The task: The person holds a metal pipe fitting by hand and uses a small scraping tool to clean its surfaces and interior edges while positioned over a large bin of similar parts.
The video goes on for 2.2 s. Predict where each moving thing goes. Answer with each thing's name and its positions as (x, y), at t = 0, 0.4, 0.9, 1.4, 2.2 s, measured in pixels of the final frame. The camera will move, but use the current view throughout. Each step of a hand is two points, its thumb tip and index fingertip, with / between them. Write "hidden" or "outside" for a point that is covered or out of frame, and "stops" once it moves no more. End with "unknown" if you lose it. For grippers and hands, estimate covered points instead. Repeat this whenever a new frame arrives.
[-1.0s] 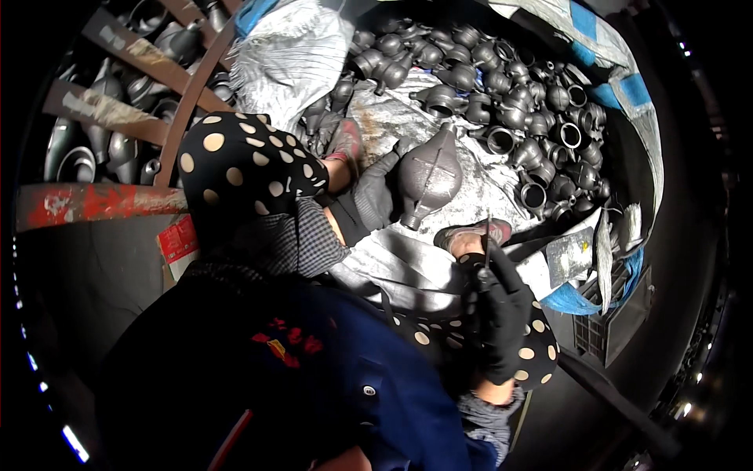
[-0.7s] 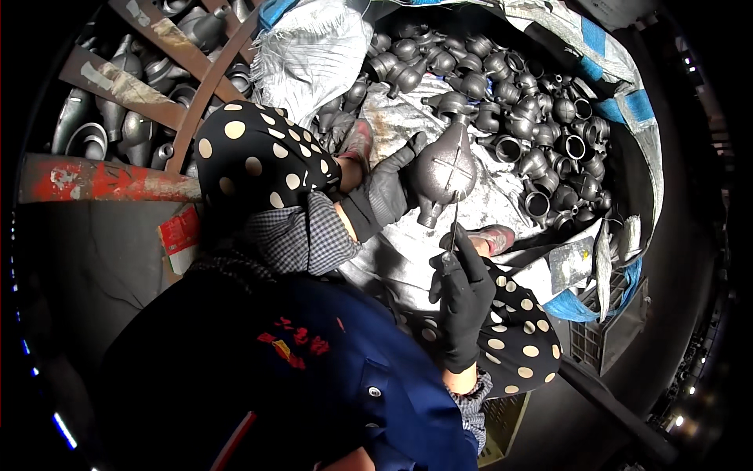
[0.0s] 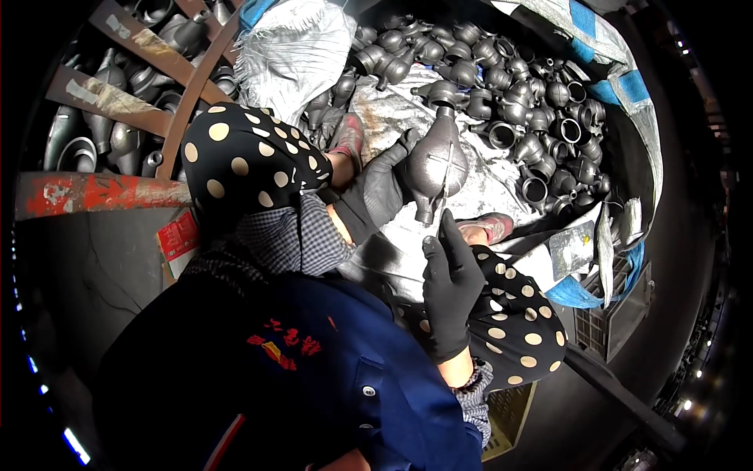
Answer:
thin metal scraping tool: (442, 210) (447, 207) (455, 219) stops
left hand: (374, 113)/(384, 105) (370, 107)/(380, 99) (410, 152)/(423, 146) (406, 151)/(421, 145) (408, 147)/(421, 139)
right hand: (433, 244)/(448, 218) (439, 250)/(453, 218) (452, 253)/(465, 227) (444, 257)/(458, 222) (444, 260)/(459, 226)

